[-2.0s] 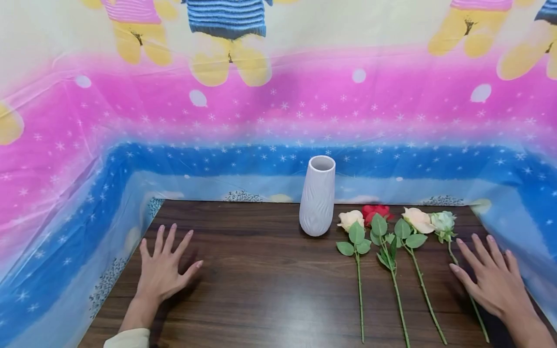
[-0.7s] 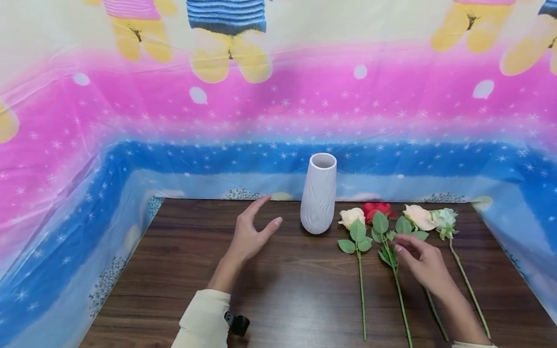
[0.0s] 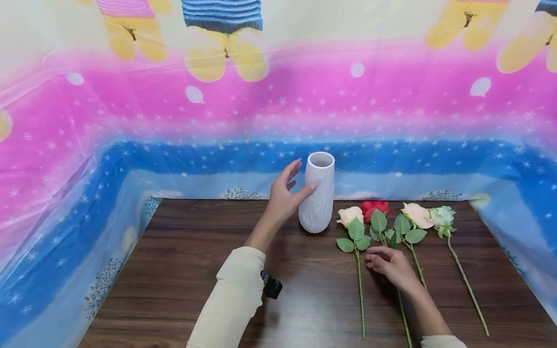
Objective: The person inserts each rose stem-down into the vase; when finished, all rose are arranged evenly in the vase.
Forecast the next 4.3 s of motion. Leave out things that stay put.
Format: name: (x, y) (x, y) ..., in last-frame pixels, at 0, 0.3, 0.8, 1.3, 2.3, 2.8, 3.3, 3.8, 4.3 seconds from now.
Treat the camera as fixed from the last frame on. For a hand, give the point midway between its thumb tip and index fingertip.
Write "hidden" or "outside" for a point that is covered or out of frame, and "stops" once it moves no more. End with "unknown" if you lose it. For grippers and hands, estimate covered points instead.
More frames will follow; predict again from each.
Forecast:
small peach rose: (355, 237) (355, 237) (355, 237) (358, 236) (359, 221) (363, 202) (375, 182) (388, 153) (394, 114)
left hand: (301, 171) (308, 165) (316, 163) stops
right hand: (358, 250) (354, 252) (350, 256) (353, 256) (352, 241) (356, 222) (362, 204) (369, 177) (370, 139)

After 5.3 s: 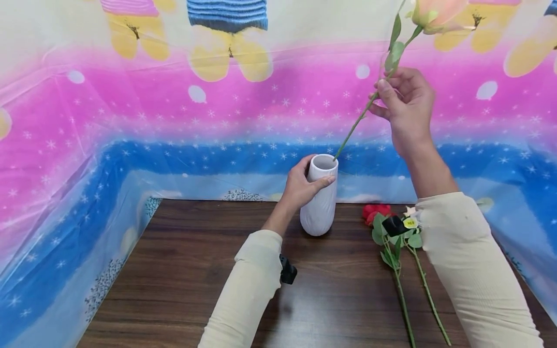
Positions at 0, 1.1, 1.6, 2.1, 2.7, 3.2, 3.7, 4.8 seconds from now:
small peach rose: (401, 50) (347, 104) (335, 121) (319, 155) stops
right hand: (370, 83) (329, 132) (323, 141) (321, 148) (331, 159) (366, 188) (385, 229) (381, 269)

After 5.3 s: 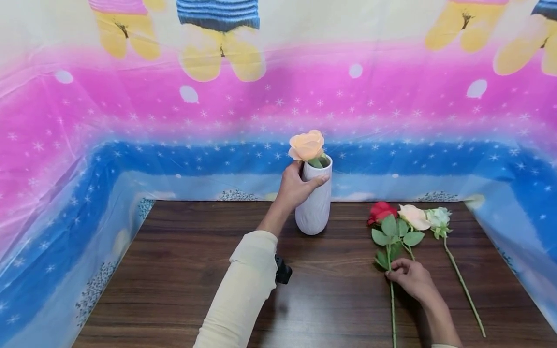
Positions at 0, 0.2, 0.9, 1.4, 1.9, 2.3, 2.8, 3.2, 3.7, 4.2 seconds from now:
red rose: (388, 243) (391, 242) (393, 241) (393, 231) (388, 219) (386, 207) (387, 192) (397, 183) (412, 174) (430, 169)
right hand: (378, 267) (380, 266) (382, 266) (380, 257) (373, 244) (370, 233) (368, 216) (369, 204) (373, 188) (383, 175)

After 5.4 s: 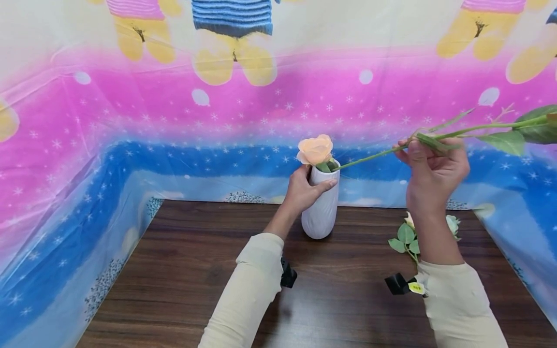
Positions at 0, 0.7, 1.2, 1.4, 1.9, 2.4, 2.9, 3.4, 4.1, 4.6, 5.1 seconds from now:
red rose: (470, 130) (429, 122) (397, 123) (386, 125) (358, 136) (352, 133) (354, 147) (357, 148) (345, 152) stops
right hand: (405, 139) (375, 136) (351, 142) (346, 144) (332, 157) (328, 157) (329, 156) (341, 147) (331, 160) (327, 162) (335, 166)

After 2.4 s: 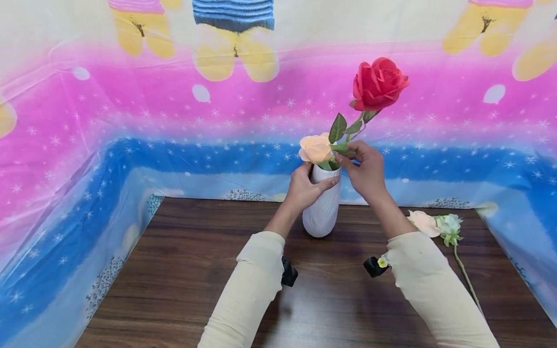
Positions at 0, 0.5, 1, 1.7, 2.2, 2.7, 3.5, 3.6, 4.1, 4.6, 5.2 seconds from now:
red rose: (354, 130) (357, 145) (359, 146) (347, 150) stops
large peach rose: (424, 224) (424, 224) (424, 224) (424, 224) (424, 224) (424, 224) (424, 224) (424, 224) (424, 224) (424, 224) (414, 246)
right hand: (330, 155) (331, 153) (343, 145) (333, 158) (329, 160) (337, 164) (368, 192) (373, 196) (398, 223) (407, 247) (407, 251)

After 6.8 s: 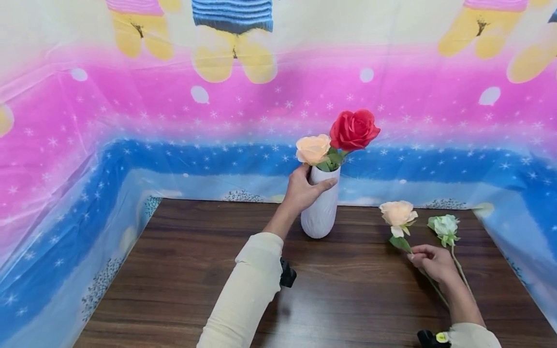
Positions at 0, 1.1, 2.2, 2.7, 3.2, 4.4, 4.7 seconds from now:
large peach rose: (402, 239) (397, 208) hidden (431, 178) (458, 146) (401, 135) (367, 142)
right hand: (400, 250) (392, 217) unknown

